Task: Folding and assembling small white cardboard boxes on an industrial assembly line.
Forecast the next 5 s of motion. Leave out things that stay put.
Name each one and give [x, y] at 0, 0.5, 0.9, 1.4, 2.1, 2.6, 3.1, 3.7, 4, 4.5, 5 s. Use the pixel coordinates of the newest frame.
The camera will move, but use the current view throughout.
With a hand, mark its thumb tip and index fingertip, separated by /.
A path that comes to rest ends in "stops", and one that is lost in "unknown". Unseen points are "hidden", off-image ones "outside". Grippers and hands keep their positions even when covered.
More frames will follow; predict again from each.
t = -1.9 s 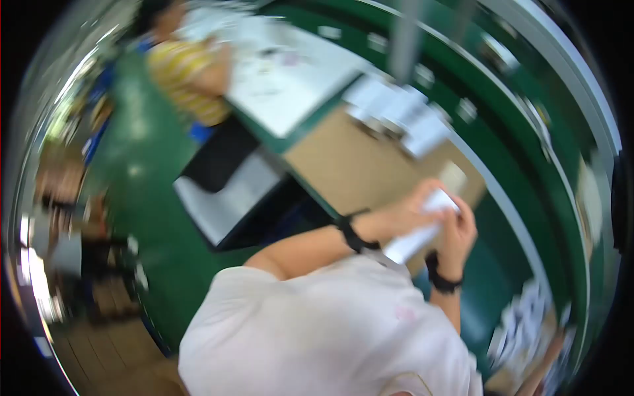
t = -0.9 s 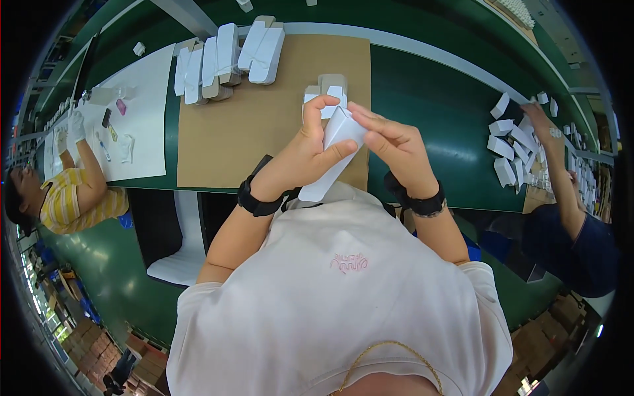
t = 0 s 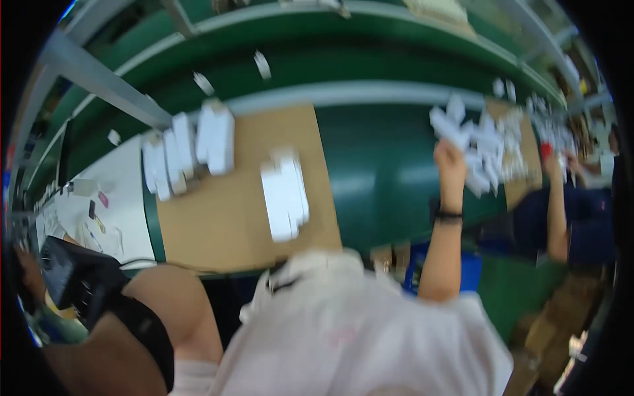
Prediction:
white cardboard box: [289, 190] [273, 185] [292, 203] [272, 214] [284, 244] [279, 241] [284, 233] [423, 126] [434, 137] stops
white cardboard box: hidden hidden hidden hidden hidden hidden hidden [283, 195] [286, 195] [280, 213] [283, 254]
left hand: [135, 365]/[105, 330] [140, 266]/[105, 235] [261, 202]/[241, 185] [289, 204]/[282, 202] [300, 209]/[283, 184] [310, 226]/[281, 182] [312, 229]/[282, 182] [279, 199]/[257, 186] [272, 204]/[257, 205] [296, 207]/[279, 207] [299, 217]/[286, 193]
right hand: [435, 149]/[441, 143] [283, 190]/[294, 162] [315, 193]/[321, 169] [295, 200]/[300, 179] [307, 198]/[303, 200] [316, 204]/[300, 187] [313, 203]/[294, 188] [437, 144]/[445, 148] [339, 175]/[344, 157] [300, 199]/[310, 191] [303, 203]/[296, 199]

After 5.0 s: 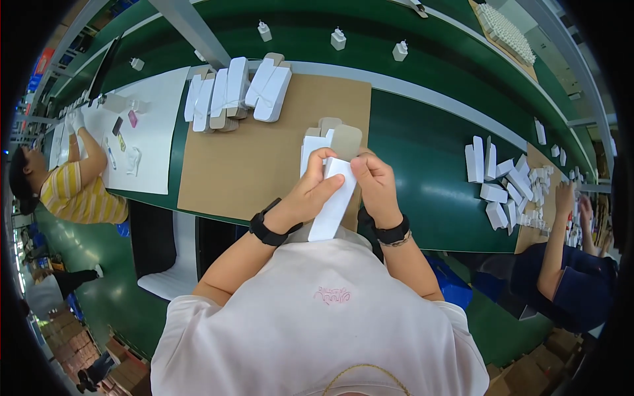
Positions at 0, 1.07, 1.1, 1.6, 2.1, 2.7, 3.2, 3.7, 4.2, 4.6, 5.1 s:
white cardboard box: [333, 198] [323, 189] [324, 188] [462, 155] [468, 147] [468, 147] [468, 147] [468, 147] hidden hidden hidden
white cardboard box: hidden hidden hidden [321, 160] [336, 159] [328, 192] [326, 192] [400, 155] [469, 147] stops
white cardboard box: hidden hidden hidden hidden hidden hidden hidden [320, 157] [321, 156] [329, 164] [324, 191]
left hand: [343, 178]/[337, 153] [348, 181]/[338, 146] [348, 179]/[338, 144] [319, 169]/[303, 156] [332, 177]/[319, 174] [341, 180]/[339, 153] [342, 192]/[328, 148] [320, 157]/[297, 128] [318, 168]/[304, 161] [343, 189]/[335, 153] [334, 168]/[338, 150]
right hand: [351, 167]/[345, 161] [368, 170]/[357, 159] [367, 172]/[355, 161] [472, 163]/[484, 161] [341, 157]/[346, 151] [346, 163]/[346, 166] [356, 167]/[348, 151] [431, 149]/[439, 136] [343, 159]/[350, 136] [342, 164]/[351, 158] [345, 162]/[341, 159]

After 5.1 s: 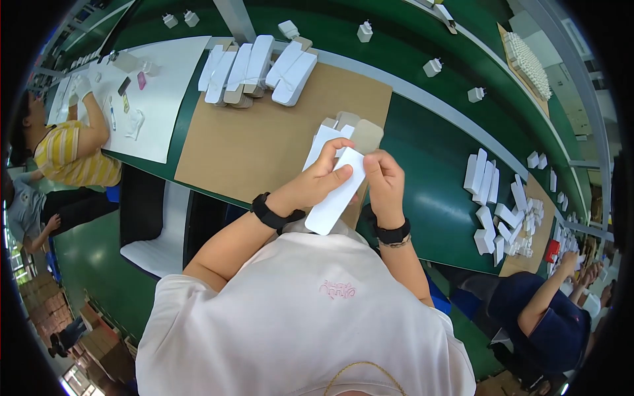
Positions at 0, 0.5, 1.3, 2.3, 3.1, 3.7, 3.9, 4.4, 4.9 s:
white cardboard box: [337, 190] [332, 192] [339, 181] [480, 167] [480, 167] [480, 167] [480, 167] hidden hidden
white cardboard box: hidden hidden hidden [352, 161] [340, 185] [336, 182] [336, 181] [481, 169] [481, 169]
left hand: [351, 169]/[355, 150] [349, 185]/[343, 146] [359, 178]/[353, 138] [348, 167]/[335, 159] [354, 162]/[348, 146] [358, 185]/[348, 142] [358, 177]/[344, 140] [323, 163]/[309, 146] [344, 169]/[333, 159]
right hand: [361, 163]/[357, 159] [369, 166]/[362, 150] [379, 154]/[373, 145] [363, 157]/[375, 135] [365, 155]/[358, 158] [368, 163]/[360, 147] [364, 171]/[361, 148] [466, 181]/[481, 183] [347, 153]/[358, 132]

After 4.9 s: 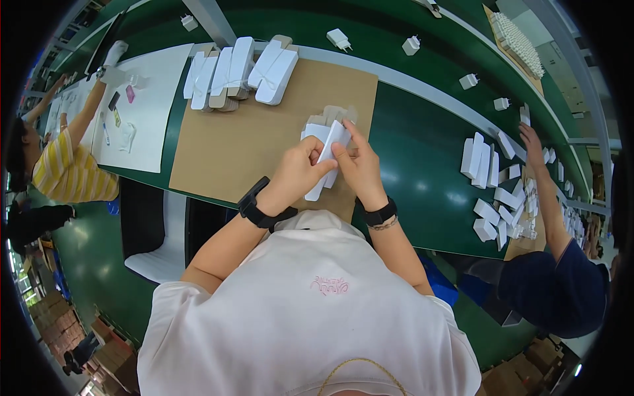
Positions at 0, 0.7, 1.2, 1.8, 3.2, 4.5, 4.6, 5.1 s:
white cardboard box: [329, 156] [327, 165] [332, 164] [357, 173] [325, 194] [471, 149] stops
white cardboard box: hidden [323, 162] [317, 169] [310, 146] [302, 143] [330, 151] [336, 159] [334, 170]
left hand: [333, 164]/[322, 155] [342, 177]/[331, 133] [332, 164]/[327, 129] [316, 136]/[304, 120] [345, 177]/[337, 139] [328, 158]/[318, 152] [335, 164]/[324, 158] [345, 156]/[331, 118]
right hand: [335, 148]/[346, 125] [341, 161]/[353, 165] [348, 162]/[357, 166] [372, 147]/[380, 154] [364, 161]/[357, 138] [399, 148]/[405, 129] [355, 151]/[365, 127] [356, 143]/[361, 129]

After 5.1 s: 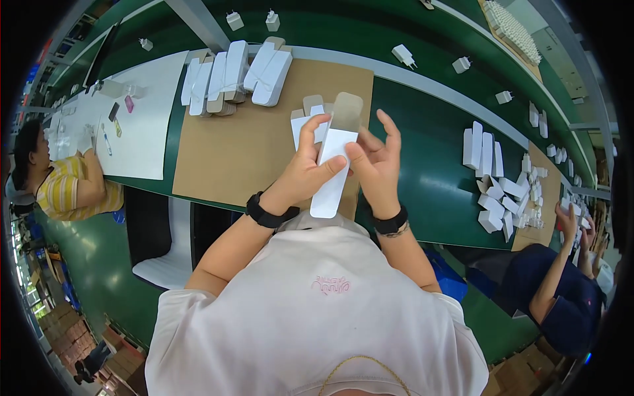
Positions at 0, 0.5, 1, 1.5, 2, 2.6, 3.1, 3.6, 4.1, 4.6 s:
white cardboard box: [333, 172] [326, 175] [325, 171] [473, 135] [462, 127] [462, 127] [462, 127] [462, 127] hidden hidden
white cardboard box: hidden hidden [306, 129] [312, 140] [323, 159] [327, 170] [325, 177] [323, 177] [325, 171] [472, 133]
left hand: [345, 157]/[329, 118] [344, 165]/[329, 130] [350, 171]/[331, 129] [308, 150]/[294, 145] [332, 161]/[325, 160] [337, 146]/[330, 118] [338, 154]/[338, 133] [334, 163]/[331, 135] [332, 156]/[327, 125] [304, 144]/[291, 138]
right hand: [355, 142]/[360, 128] [359, 146]/[352, 135] [354, 156]/[350, 140] [470, 142]/[481, 138] [329, 146]/[336, 132] [346, 135]/[350, 128] [348, 140]/[348, 141] [353, 145]/[345, 132] [348, 156]/[346, 137] [446, 154]/[467, 154]

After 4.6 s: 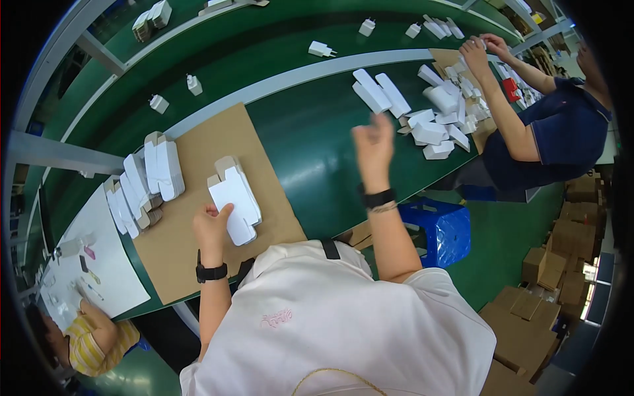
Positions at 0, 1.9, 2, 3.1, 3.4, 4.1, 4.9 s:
white cardboard box: [235, 201] [263, 218] [297, 157] [370, 89] stops
white cardboard box: hidden [221, 205] [221, 205] [239, 223] [248, 227] [235, 239] [249, 234]
left hand: [228, 207]/[216, 208] [260, 205]/[235, 180] [242, 199]/[216, 184] [249, 211]/[227, 190] [238, 199]/[224, 179] [261, 216]/[232, 184] [272, 209]/[243, 181]
right hand: [356, 130]/[377, 114] [279, 185]/[270, 171] [329, 141]/[328, 126] [241, 206]/[242, 192] [239, 186]/[236, 177] [258, 190]/[246, 182] [273, 197]/[263, 184]

